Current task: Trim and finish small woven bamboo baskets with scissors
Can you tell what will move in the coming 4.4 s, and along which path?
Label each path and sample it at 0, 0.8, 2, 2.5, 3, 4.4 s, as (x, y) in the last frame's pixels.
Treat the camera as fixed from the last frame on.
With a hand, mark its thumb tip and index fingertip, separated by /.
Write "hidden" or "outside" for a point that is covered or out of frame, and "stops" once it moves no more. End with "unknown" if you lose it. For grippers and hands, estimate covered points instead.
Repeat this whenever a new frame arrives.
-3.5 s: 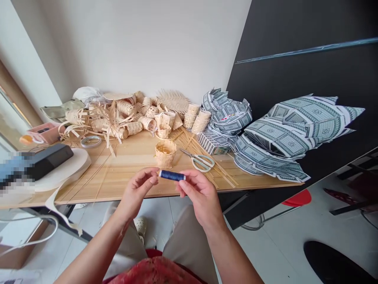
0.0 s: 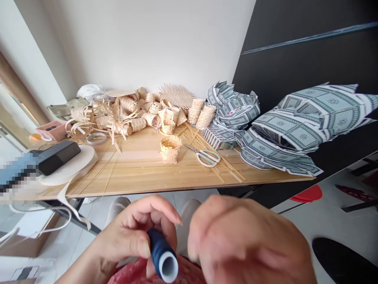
blue thread spool: (162, 255) (151, 181) (150, 161) (126, 151) (137, 155) (164, 165)
left hand: (146, 254)/(170, 231) (150, 171)/(154, 173) (149, 153)/(147, 155) (125, 142)/(123, 145) (141, 145)/(137, 146) (158, 159)/(158, 154)
right hand: (217, 258)/(205, 242) (168, 187)/(166, 188) (153, 167)/(155, 177) (181, 205)/(187, 220) (213, 237)/(203, 225) (173, 178)/(174, 190)

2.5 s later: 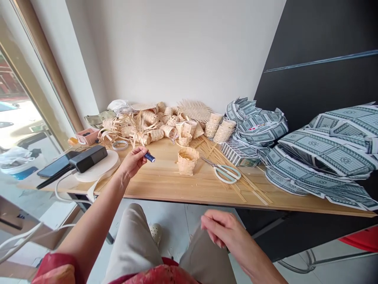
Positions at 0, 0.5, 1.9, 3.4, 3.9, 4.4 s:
blue thread spool: (149, 157) (160, 162) (186, 173) (197, 164) (195, 160) (200, 170)
left hand: (149, 149)/(146, 152) (164, 153)/(160, 154) (180, 167)/(180, 162) (194, 158)/(189, 153) (190, 153)/(186, 149) (194, 160)/(191, 155)
right hand: (199, 215)/(205, 233) (234, 258)/(222, 244) (194, 186)/(193, 199) unknown

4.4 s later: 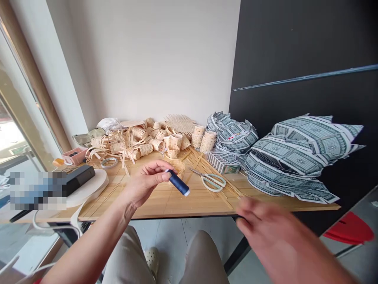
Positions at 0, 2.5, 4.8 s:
blue thread spool: (178, 183) (183, 183) (162, 174)
left hand: (172, 175)/(171, 169) (178, 174)/(172, 175) (159, 166)/(154, 168)
right hand: (240, 210)/(228, 199) (248, 239)/(238, 221) (275, 260)/(275, 263)

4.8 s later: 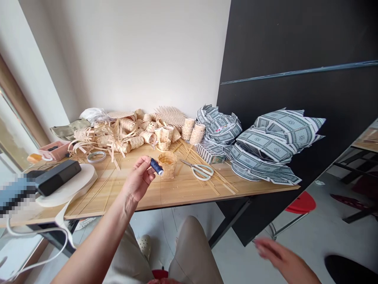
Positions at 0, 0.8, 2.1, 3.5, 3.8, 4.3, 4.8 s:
blue thread spool: (156, 166) (165, 182) (141, 165) (153, 175) (156, 172) (163, 172) (149, 174)
scissors with pale handles: (199, 170) (199, 170) (205, 177) (221, 177) (217, 177) stops
left hand: (153, 159)/(148, 162) (165, 181)/(168, 182) (135, 161)/(142, 167) (150, 174)/(154, 177) (155, 170)/(158, 173) (153, 174)/(156, 168) (143, 172)/(143, 181)
right hand: (254, 236)/(253, 238) (175, 186)/(169, 188) (199, 181)/(195, 173) (219, 176)/(219, 174) (207, 168)/(205, 170) (169, 176)/(165, 173) (154, 177)/(149, 175)

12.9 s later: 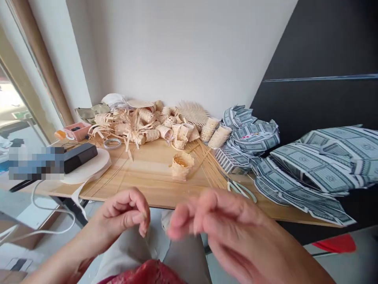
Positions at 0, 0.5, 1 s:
left hand: (142, 215)/(142, 220) (191, 180)/(191, 178) (179, 180)/(178, 182)

